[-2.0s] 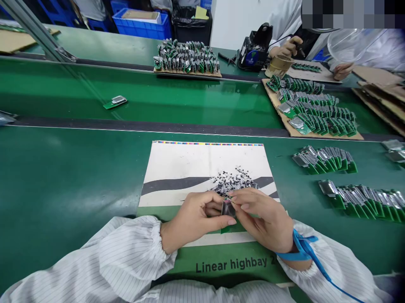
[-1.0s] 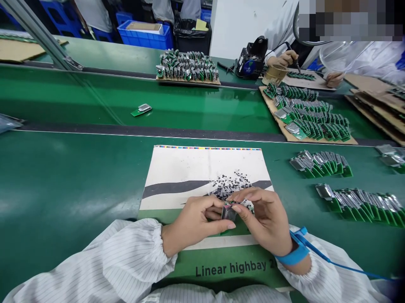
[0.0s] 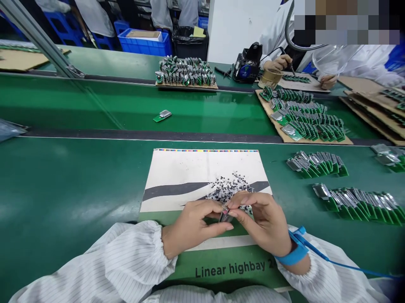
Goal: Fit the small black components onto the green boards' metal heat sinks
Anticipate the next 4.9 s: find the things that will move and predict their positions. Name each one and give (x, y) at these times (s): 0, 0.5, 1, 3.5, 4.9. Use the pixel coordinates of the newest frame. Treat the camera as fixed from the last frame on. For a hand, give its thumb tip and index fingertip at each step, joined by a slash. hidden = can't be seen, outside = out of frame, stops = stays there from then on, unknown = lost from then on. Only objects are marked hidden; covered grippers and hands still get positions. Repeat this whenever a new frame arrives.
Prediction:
green circuit board with metal heat sink: (163, 116) (163, 116) (163, 116) (168, 185) (253, 260)
left hand: (233, 227)/(230, 216) (232, 225)/(229, 217) (231, 223)/(229, 215) (189, 176)/(180, 163) (240, 245)/(230, 230)
right hand: (235, 211)/(241, 206) (235, 210)/(240, 209) (233, 219)/(231, 206) unknown

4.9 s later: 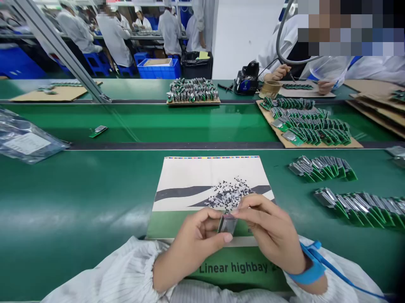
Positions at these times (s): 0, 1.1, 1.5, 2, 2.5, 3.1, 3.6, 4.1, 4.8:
green circuit board with metal heat sink: (227, 226) (223, 213) (225, 214) (225, 213) (224, 214) (189, 169) (152, 126) (162, 127) (201, 222)
green circuit board with metal heat sink: (98, 131) (98, 131) (98, 131) (98, 131) (98, 131) (98, 131) (161, 133) (171, 130) (218, 213)
left hand: (234, 235)/(227, 225) (227, 227)/(218, 219) (225, 222)/(218, 217) (225, 222)/(218, 217) (225, 220)/(219, 216) (190, 171)/(190, 166) (158, 123)/(156, 124) (177, 130)/(171, 128) (224, 223)/(211, 216)
right hand: (249, 215)/(230, 215) (271, 186)/(268, 183) (260, 181)/(256, 180) (256, 187)/(256, 192) (247, 178)/(247, 181) (244, 176)/(244, 181) (246, 174)/(240, 177) (253, 174)/(248, 177) (238, 215)/(239, 220)

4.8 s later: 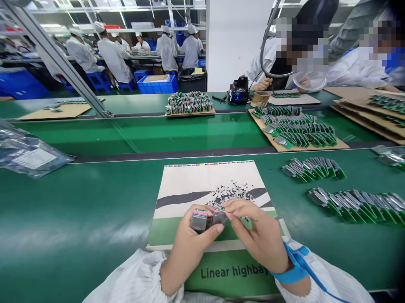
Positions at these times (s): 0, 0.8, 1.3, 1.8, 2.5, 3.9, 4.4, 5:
green circuit board with metal heat sink: (199, 221) (204, 231) (204, 232) (206, 233) (207, 236) (208, 235) (210, 240) (215, 245)
green circuit board with metal heat sink: (219, 219) (203, 210) (205, 212) (206, 215) (209, 215) (212, 216) (215, 218) (217, 220)
left hand: (222, 224)/(210, 218) (225, 233)/(215, 229) (225, 235)/(216, 230) (227, 237)/(217, 233) (227, 235)/(218, 233) (228, 233)/(220, 234) (227, 237)/(221, 237) (221, 237)/(226, 239)
right hand: (234, 215)/(234, 218) (229, 221)/(228, 234) (230, 221)/(229, 235) (231, 222)/(236, 242) (230, 222)/(233, 239) (231, 223)/(234, 222) (231, 222)/(236, 219) (231, 223)/(234, 228)

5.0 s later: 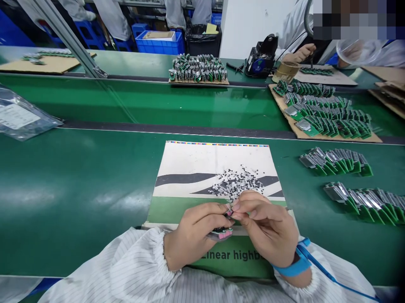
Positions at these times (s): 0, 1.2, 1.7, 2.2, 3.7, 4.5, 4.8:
green circuit board with metal heat sink: (221, 234) (212, 200) (214, 194) (213, 197) (227, 205) (224, 214) (223, 213)
green circuit board with metal heat sink: (230, 212) (337, 193) (334, 198) stops
left hand: (228, 226)/(234, 230) (216, 200)/(219, 205) (218, 196)/(220, 198) (220, 197)/(222, 201) (229, 207)/(235, 211) (232, 214)/(244, 214) (233, 215)/(245, 216)
right hand: (242, 213)/(251, 223) (322, 190)/(323, 188) (282, 195)/(282, 197) (264, 199)/(264, 206) (246, 213)/(242, 215) (239, 211)/(242, 227) (239, 212)/(245, 233)

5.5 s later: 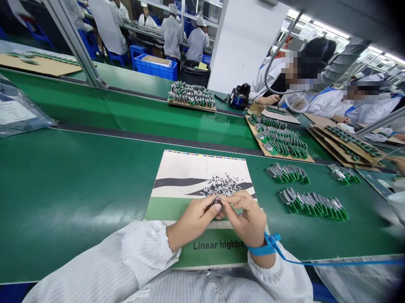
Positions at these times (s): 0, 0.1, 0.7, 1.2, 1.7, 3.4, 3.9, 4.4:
left hand: (223, 205)/(226, 213) (223, 206)/(225, 214) (223, 206)/(223, 215) (223, 206)/(224, 213) (223, 208)/(224, 213) (218, 211)/(223, 211) (221, 222)/(222, 220) (222, 220)/(225, 213)
right hand: (226, 202)/(233, 213) (226, 201)/(234, 212) (226, 203)/(237, 218) (225, 205)/(230, 224) (226, 204)/(237, 218) (225, 203)/(231, 206) unknown

